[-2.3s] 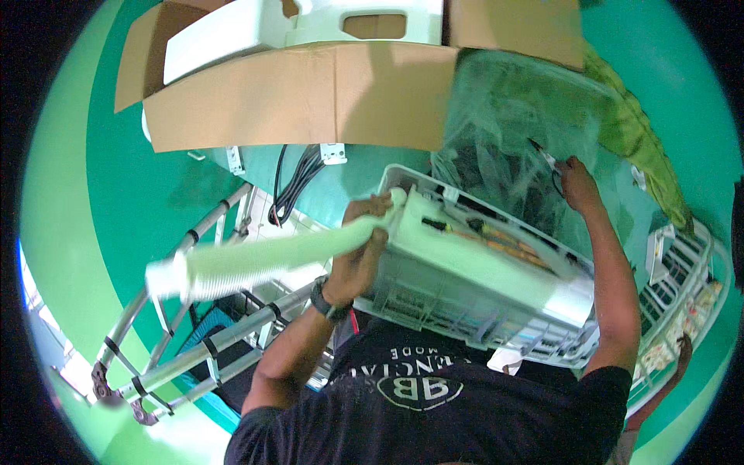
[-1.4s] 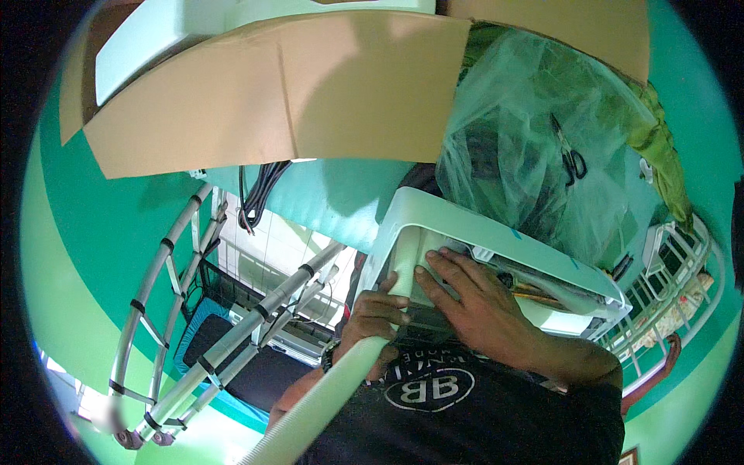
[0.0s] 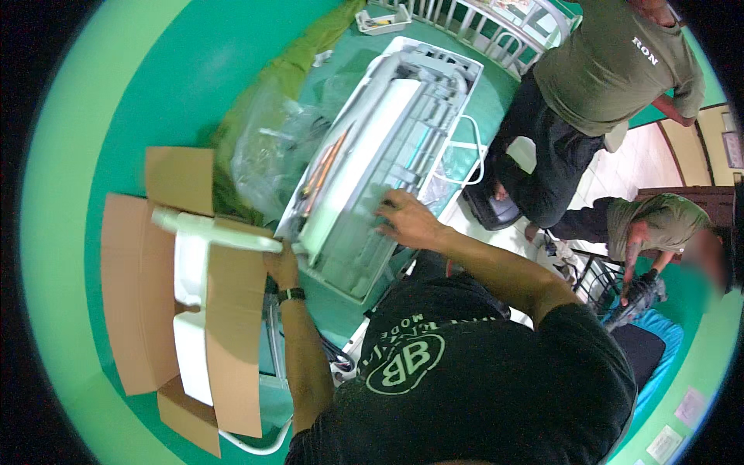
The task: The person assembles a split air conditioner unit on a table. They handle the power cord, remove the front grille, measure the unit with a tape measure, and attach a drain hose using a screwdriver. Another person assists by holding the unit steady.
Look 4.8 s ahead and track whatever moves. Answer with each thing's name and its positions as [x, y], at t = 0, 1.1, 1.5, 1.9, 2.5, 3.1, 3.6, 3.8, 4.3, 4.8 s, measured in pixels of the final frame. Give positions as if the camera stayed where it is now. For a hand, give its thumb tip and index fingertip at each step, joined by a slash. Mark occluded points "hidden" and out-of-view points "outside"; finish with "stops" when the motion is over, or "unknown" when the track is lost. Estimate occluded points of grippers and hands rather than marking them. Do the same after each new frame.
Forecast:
white corrugated drain hose: [223, 235] [206, 271] [211, 280] [216, 287] [290, 339] [347, 325] [360, 320] [370, 298] [378, 280] [254, 248]
white air conditioner indoor unit: [378, 169] [368, 178] [362, 169] [366, 174] [367, 172] [339, 173] [342, 175] [336, 179] [336, 184] [342, 175]
left hand: [285, 241]/[281, 240] [285, 251]/[281, 250] [286, 252]/[281, 252] [293, 255]/[287, 258] [320, 273]/[313, 273] [330, 287]/[326, 266] [335, 288]/[333, 269] [338, 282]/[336, 261] [341, 276]/[336, 256] [305, 262]/[302, 254]
right hand: [379, 229]/[378, 214] [400, 230]/[402, 219] [322, 279]/[318, 251] [321, 282]/[312, 249] [327, 282]/[322, 252] [336, 283]/[320, 258] [337, 286]/[323, 259] [338, 283]/[325, 259] [341, 274]/[329, 256] [329, 276]/[323, 255]

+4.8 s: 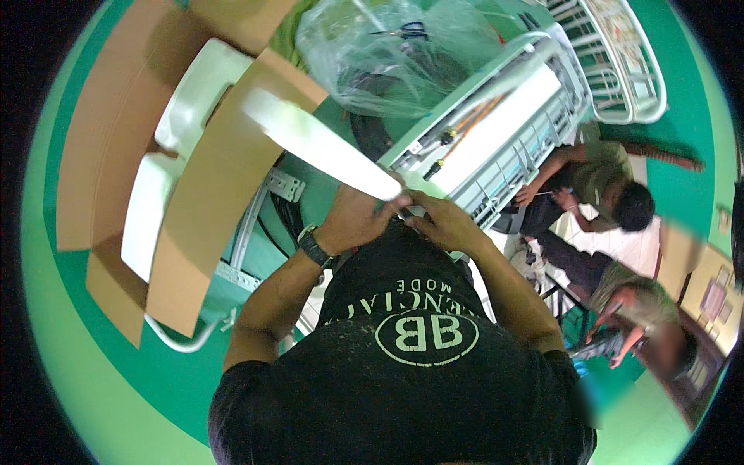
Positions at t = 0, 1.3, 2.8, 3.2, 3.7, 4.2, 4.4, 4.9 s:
white corrugated drain hose: [335, 153] [340, 278] [397, 288] [396, 288] [394, 281] [396, 287] [395, 286] [388, 284]
white air conditioner indoor unit: [491, 134] [499, 132] [466, 120] [464, 118] [462, 114] [463, 116] [459, 111] [462, 103]
left hand: [405, 203]/[401, 189] [396, 242]/[393, 220] [414, 252]/[425, 231] stops
right hand: [410, 223]/[406, 195] [572, 201]/[572, 193] [427, 190]/[431, 185] [436, 183]/[438, 175] [437, 175]/[435, 164] [422, 182]/[423, 174] [429, 176]/[426, 164] [435, 170]/[424, 157]

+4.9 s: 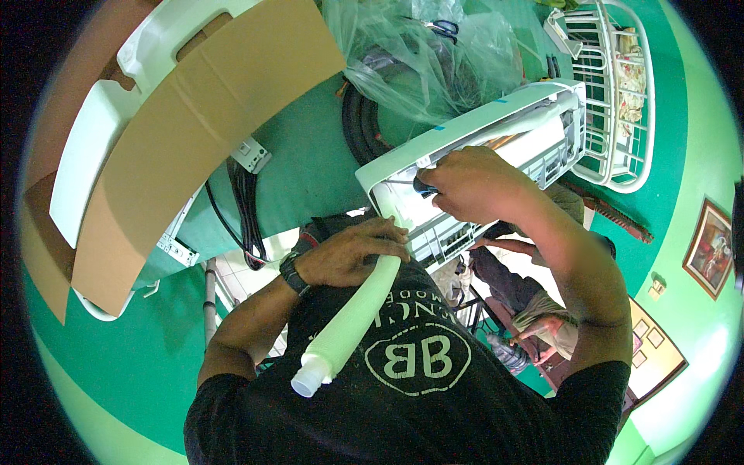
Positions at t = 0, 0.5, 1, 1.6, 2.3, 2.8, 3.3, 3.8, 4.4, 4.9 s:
white corrugated drain hose: [363, 307] [404, 309] [403, 314] [457, 239] [402, 94] [381, 78] [452, 74] [416, 68] [379, 68] [373, 63]
white air conditioner indoor unit: [494, 142] [495, 144] [497, 140] [495, 138] [497, 162] [491, 162] [497, 158] stops
blue and black screwdriver: [421, 184] [404, 179] [409, 177] [460, 173] [479, 182] [461, 195] hidden hidden [419, 211] [425, 216]
left hand: [391, 279]/[408, 259] [399, 266]/[414, 231] [398, 267]/[418, 247] [398, 222]/[414, 195] [424, 182]/[400, 190] [422, 157]/[395, 180] [439, 161]/[404, 167] [421, 164]/[413, 167] [413, 148]/[390, 164] [411, 141]/[387, 162]
right hand: [443, 200]/[432, 181] [422, 191]/[413, 177] [435, 187]/[422, 172] [487, 196]/[483, 168] [483, 210]/[486, 188] [458, 225]/[467, 200] [455, 246]/[449, 238] [441, 225]/[433, 209] [426, 232]/[424, 219] [424, 236]/[425, 222]

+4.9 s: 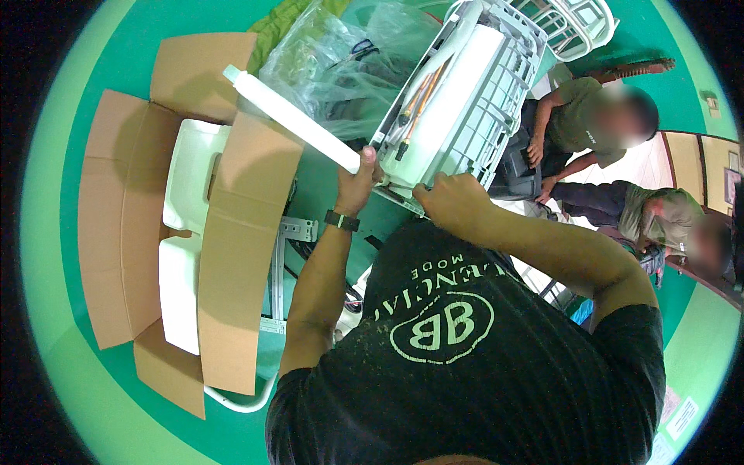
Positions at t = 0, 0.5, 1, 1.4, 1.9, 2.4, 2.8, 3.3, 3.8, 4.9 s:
white corrugated drain hose: [305, 126] [299, 129] [297, 132] [303, 131] [300, 132] [294, 137] [295, 141] [293, 144] [297, 128] [294, 143]
blue and black screwdriver: [422, 188] [423, 190] [424, 192] [404, 186] [405, 187] [423, 192] [424, 192] [426, 193] hidden [426, 192]
left hand: [368, 148]/[373, 173] [363, 149]/[369, 174] [359, 147]/[363, 174] [368, 149]/[369, 172] [366, 147]/[369, 171] [355, 145]/[358, 171] [351, 144]/[354, 172] [346, 144]/[351, 170] [365, 144]/[365, 170] [342, 143]/[350, 169]
right hand: [432, 204]/[428, 193] [439, 206]/[426, 191] [440, 208]/[427, 191] [428, 190]/[426, 186] [422, 199]/[421, 192] [438, 206]/[428, 192] [440, 206]/[428, 190] [442, 207]/[433, 193] [415, 192]/[420, 187] [442, 209]/[433, 194]

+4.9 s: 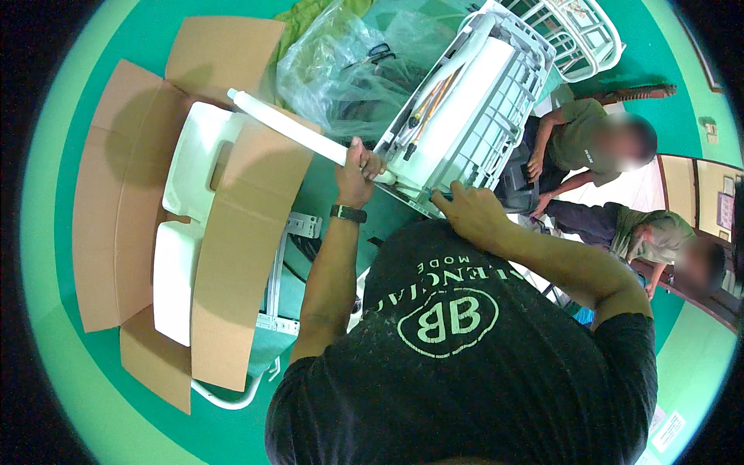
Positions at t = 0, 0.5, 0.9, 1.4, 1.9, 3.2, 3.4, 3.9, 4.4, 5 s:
white corrugated drain hose: [305, 135] [353, 106] [312, 112] [253, 168] [242, 234] [330, 127] [344, 114] [342, 117] [431, 66] [429, 54]
white air conditioner indoor unit: [467, 107] [467, 107] [467, 107] [467, 107] [467, 107] [467, 107] [463, 102] [453, 109] stops
blue and black screwdriver: [432, 193] [412, 187] [434, 199] [455, 190] hidden hidden hidden hidden hidden hidden
insulated copper pipe bundle: [439, 86] [439, 86] [439, 86] [439, 86] [439, 86] [439, 86] [439, 86] [439, 86] [439, 86] [439, 68]
left hand: [353, 139]/[358, 166] [403, 165]/[393, 166] [368, 142]/[371, 161] [323, 157]/[324, 151] [270, 214]/[270, 192] [356, 184]/[342, 182] [370, 165]/[358, 166] [380, 145]/[375, 154] [431, 94]/[413, 76] [444, 73]/[424, 84]
right hand: [447, 210]/[440, 196] [433, 209]/[437, 205] [446, 219]/[435, 194] [470, 210]/[469, 192] [371, 235]/[357, 215] [520, 57]/[516, 51] [500, 38]/[494, 33] [474, 37]/[467, 22] [471, 40]/[473, 20] [478, 33]/[478, 23]

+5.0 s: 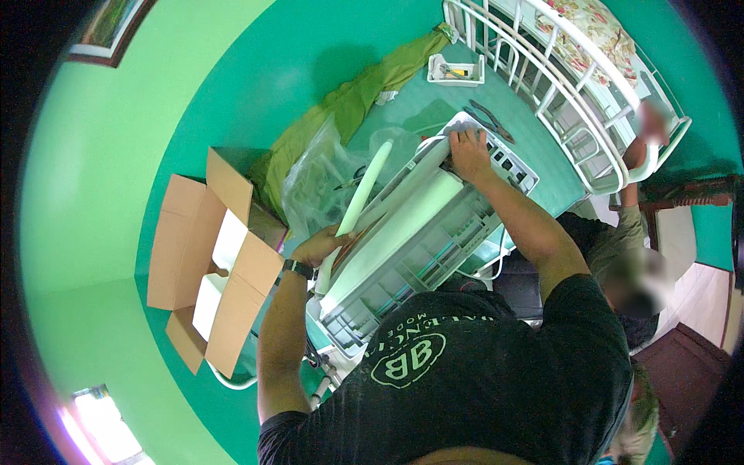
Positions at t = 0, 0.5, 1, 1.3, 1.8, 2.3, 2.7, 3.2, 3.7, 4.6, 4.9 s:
white corrugated drain hose: [358, 203] [342, 185] [271, 183] [343, 183] [339, 119] [343, 111] [361, 101] [413, 82] [458, 51] [328, 191] [344, 253]
insulated copper pipe bundle: [372, 215] [362, 206] [346, 206] [359, 201] [353, 166] [349, 159] [354, 119] [407, 37] [489, 41] [421, 40] [421, 40]
left hand: [354, 233]/[355, 231] [348, 199]/[352, 210] [285, 216]/[289, 205] [383, 208]/[381, 187] [425, 152]/[423, 142] [432, 155]/[427, 128] [455, 129]/[451, 133] [472, 114]/[460, 118] [488, 108]/[473, 108] [347, 220]/[341, 218] [362, 279]/[349, 275]
right hand: [454, 148]/[454, 134] [456, 144]/[458, 138] [442, 153]/[452, 135] [459, 157]/[465, 138] [456, 162]/[460, 142] [461, 163]/[464, 139] [466, 166]/[466, 140] [465, 168]/[468, 146] [464, 163]/[469, 142] [442, 162]/[436, 159] [445, 157]/[438, 155]

